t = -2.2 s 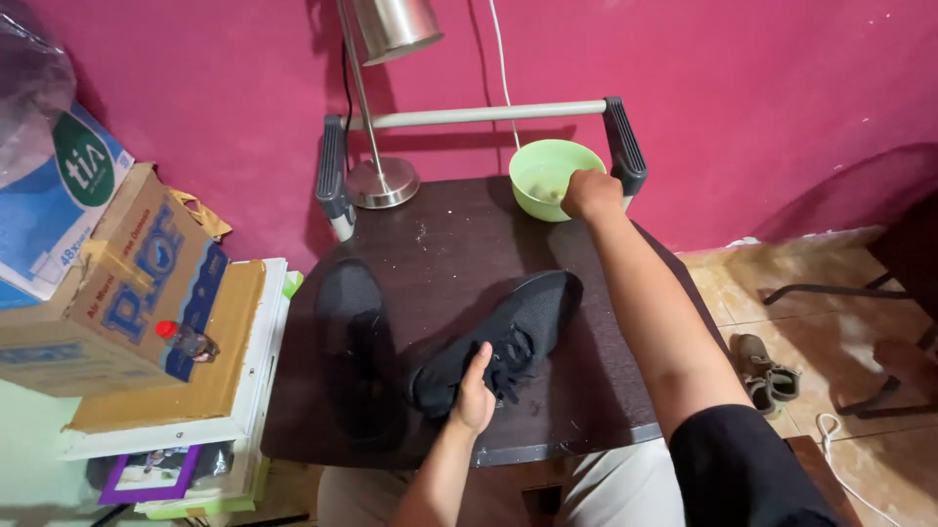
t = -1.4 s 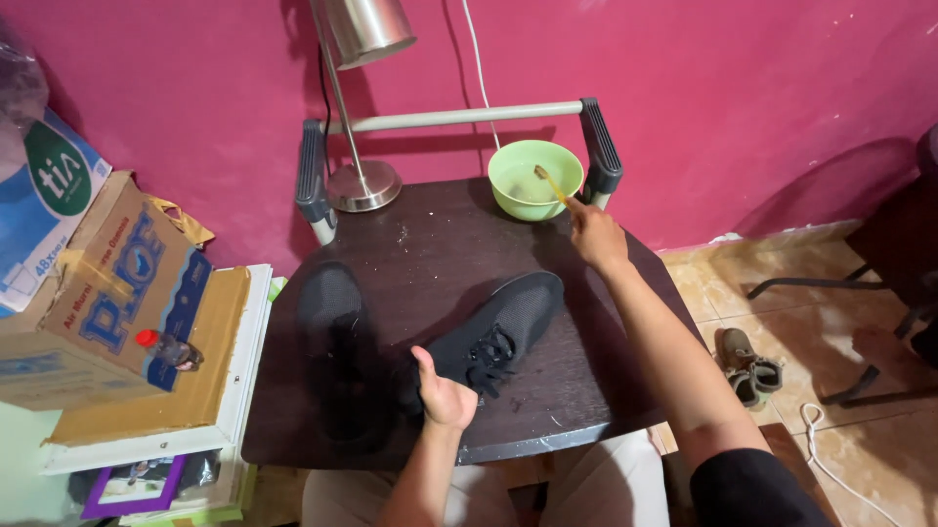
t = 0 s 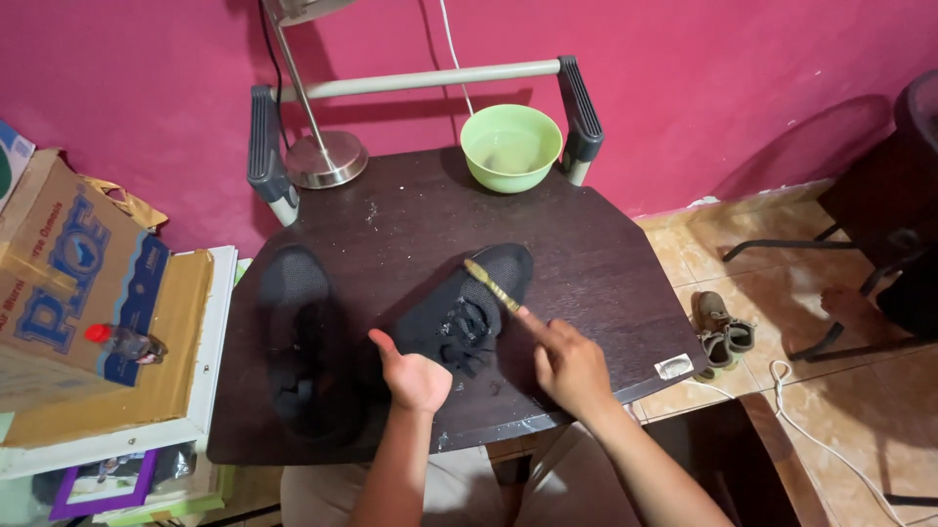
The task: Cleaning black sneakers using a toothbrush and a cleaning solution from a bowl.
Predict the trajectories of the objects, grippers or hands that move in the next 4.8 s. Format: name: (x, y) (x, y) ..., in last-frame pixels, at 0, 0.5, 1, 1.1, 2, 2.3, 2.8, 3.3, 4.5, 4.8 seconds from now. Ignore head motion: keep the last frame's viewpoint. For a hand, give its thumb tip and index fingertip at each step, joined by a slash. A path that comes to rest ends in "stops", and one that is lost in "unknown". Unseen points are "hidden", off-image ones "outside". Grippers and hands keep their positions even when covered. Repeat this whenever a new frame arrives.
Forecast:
yellow toothbrush: (498, 293) (470, 337) (463, 361) (471, 340) (490, 322) (487, 330) (470, 357) (467, 344) (530, 294) (498, 325)
left hand: (374, 337)/(439, 329) (377, 342)/(435, 307) (376, 351)/(441, 305) (379, 351)/(434, 308) (383, 364)/(437, 333) (375, 362)/(452, 332) (362, 351)/(444, 313) (368, 351)/(439, 325) (374, 364)/(412, 400) (369, 357)/(409, 395)
right hand: (544, 350)/(524, 309) (525, 381)/(496, 349) (516, 404)/(489, 376) (534, 386)/(502, 357) (537, 367)/(516, 345) (534, 373)/(513, 349) (519, 388)/(495, 372) (515, 383)/(505, 392) (568, 352)/(549, 322) (554, 372)/(527, 346)

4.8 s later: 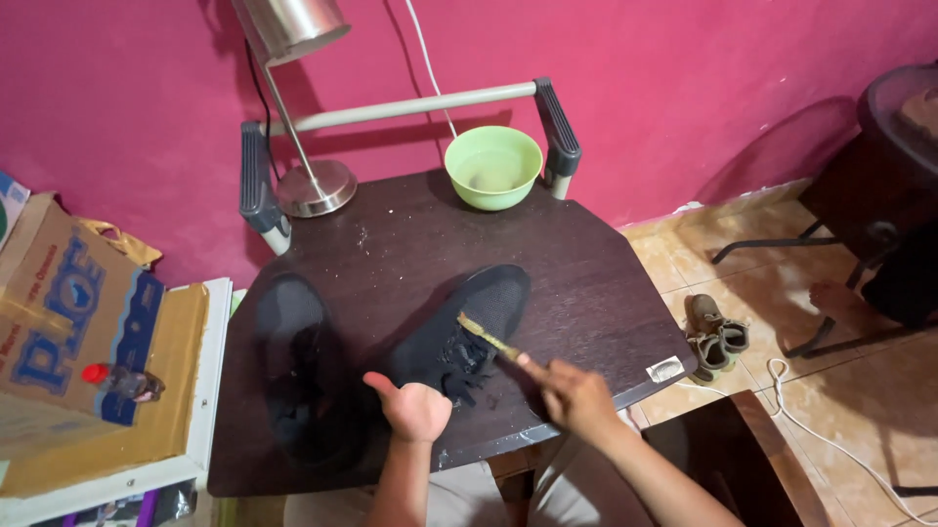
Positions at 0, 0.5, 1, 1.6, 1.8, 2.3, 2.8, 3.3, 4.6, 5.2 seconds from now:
yellow toothbrush: (492, 341) (520, 314) (542, 286) (522, 168) (505, 177) (513, 181) (514, 169) (531, 176) (533, 324) (514, 308)
left hand: (368, 380)/(408, 417) (355, 368)/(398, 400) (352, 370)/(398, 406) (376, 370)/(438, 367) (384, 369)/(454, 350) (395, 355)/(439, 327) (402, 330)/(442, 318) (396, 326)/(437, 311) (384, 327)/(426, 314) (387, 327)/(431, 314)
right hand: (550, 384)/(522, 360) (569, 352)/(542, 329) (573, 342)/(557, 306) (540, 183)/(539, 189) (528, 182)/(528, 178) (536, 196)/(524, 185) (537, 203)/(527, 178) (548, 198)/(541, 183) (582, 372)/(553, 340) (558, 360)/(539, 322)

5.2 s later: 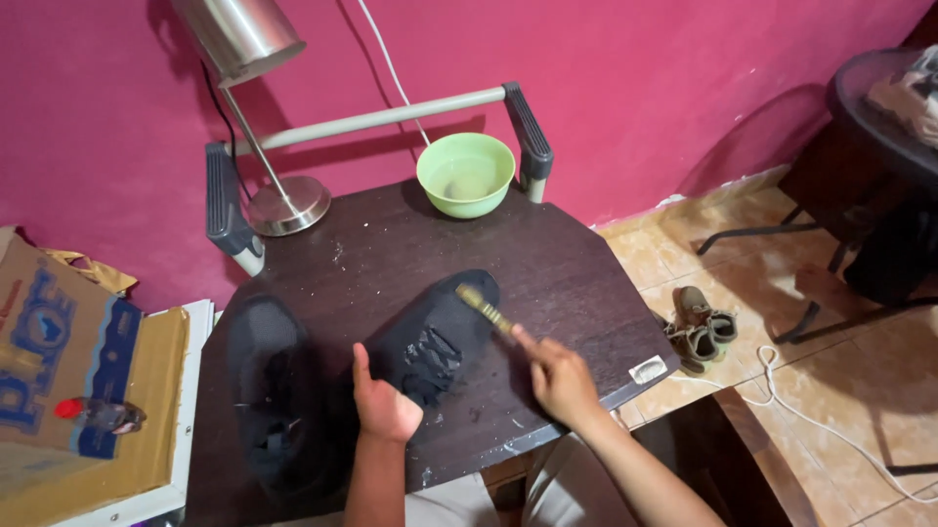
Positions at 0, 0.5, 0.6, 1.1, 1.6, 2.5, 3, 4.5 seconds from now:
black sneaker: (429, 338) (436, 343) (435, 348) (447, 359) (450, 358) (436, 341) (432, 341) (424, 330)
yellow toothbrush: (491, 313) (512, 294) (521, 294) (505, 305) (505, 324) (496, 312) (479, 341) (507, 315)
left hand: (360, 344)/(406, 327) (374, 356)/(409, 337) (375, 364)/(406, 342) (403, 391)/(422, 371) (407, 394)/(421, 369) (361, 359)/(404, 333) (358, 353)/(401, 331) (376, 314)/(399, 308)
right hand: (539, 363)/(517, 326) (552, 351)/(534, 311) (556, 347)/(539, 310) (549, 364)/(528, 324) (539, 389)/(524, 344) (542, 357)/(518, 325) (531, 376)/(503, 350) (555, 331)/(543, 335)

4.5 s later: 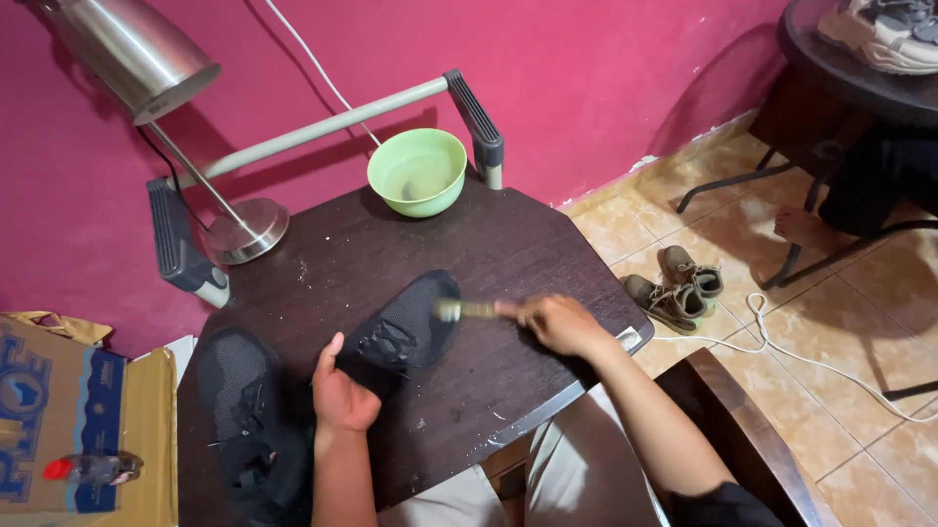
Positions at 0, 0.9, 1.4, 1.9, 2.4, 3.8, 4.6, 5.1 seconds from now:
black sneaker: (393, 338) (395, 340) (398, 342) (398, 343) (406, 346) (426, 390) (433, 368) (432, 375)
yellow toothbrush: (476, 310) (469, 329) (472, 300) (449, 330) (484, 282) (435, 156) (433, 159) (438, 167)
left hand: (340, 330)/(365, 320) (342, 332)/(365, 321) (343, 336)/(365, 325) (351, 339)/(372, 329) (357, 365)/(375, 346) (409, 441)/(427, 454) (378, 432)/(414, 457) (379, 431)/(432, 407)
right hand: (526, 319)/(515, 325) (518, 352)/(507, 356) (519, 337)/(492, 313) (495, 362)/(465, 339) (528, 339)/(505, 297) (459, 169)/(450, 159) (468, 193)/(450, 169) (473, 199)/(455, 174)

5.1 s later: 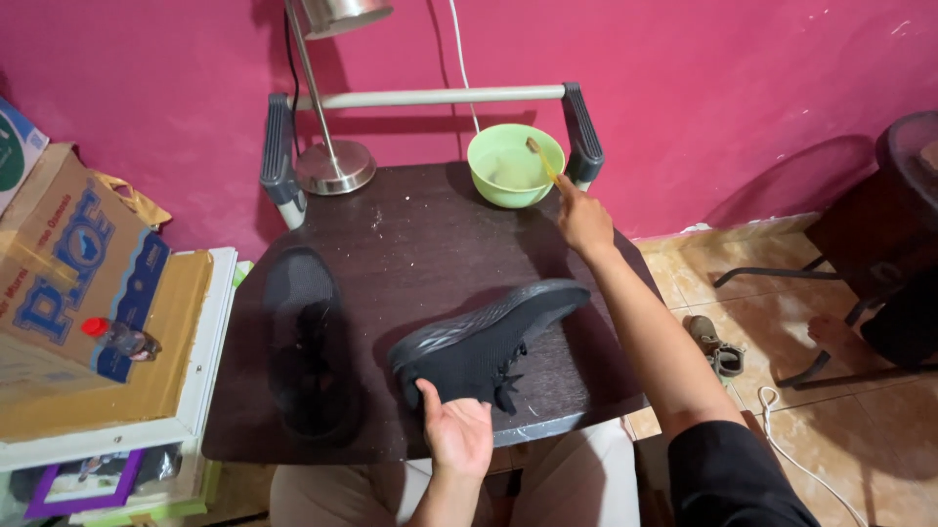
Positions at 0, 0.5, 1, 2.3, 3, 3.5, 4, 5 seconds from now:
black sneaker: (478, 351) (478, 332) (476, 330) (502, 317) stops
yellow toothbrush: (545, 162) (545, 169) (547, 168) (520, 340) (507, 347) (502, 359) (494, 396) (537, 355)
left hand: (415, 386)/(469, 381) (397, 381)/(472, 359) (407, 384)/(461, 371) (489, 390)/(427, 317) stops
right hand: (568, 202)/(556, 174) (569, 210)/(553, 179) (570, 202)/(556, 176) (563, 413)/(547, 371) (558, 412)/(537, 374) (552, 425)/(531, 383) (550, 444)/(522, 408) (583, 402)/(566, 376)

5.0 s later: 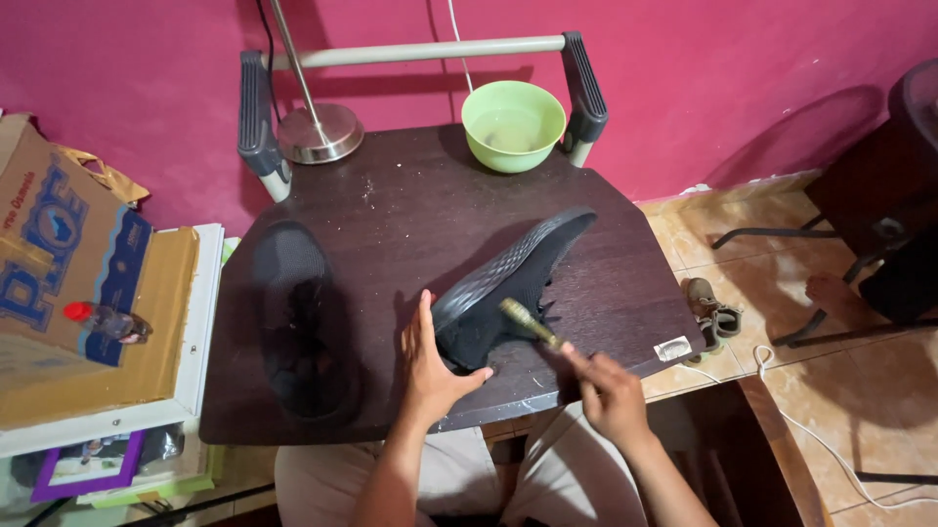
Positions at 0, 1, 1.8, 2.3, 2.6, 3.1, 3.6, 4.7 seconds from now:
black sneaker: (501, 293) (487, 294) (499, 344) (492, 349) (493, 345) (502, 336) (464, 311) (462, 299)
yellow toothbrush: (538, 328) (594, 288) (545, 135) (520, 132) (531, 130) (549, 117) (541, 128) (569, 174)
left hand: (489, 371)/(424, 293) (481, 356)/(468, 337) (418, 315)/(440, 301) (438, 338)/(440, 315) (413, 347)/(420, 335) (371, 358)/(412, 361) (358, 376)/(400, 332) (349, 353)/(404, 297)
right hand: (585, 374)/(568, 348) (605, 349)/(610, 316) (577, 165)/(559, 141) (545, 142)/(543, 144) (555, 145)/(540, 132) (577, 149)/(564, 126) (566, 160)/(553, 139) (586, 216)/(583, 186)

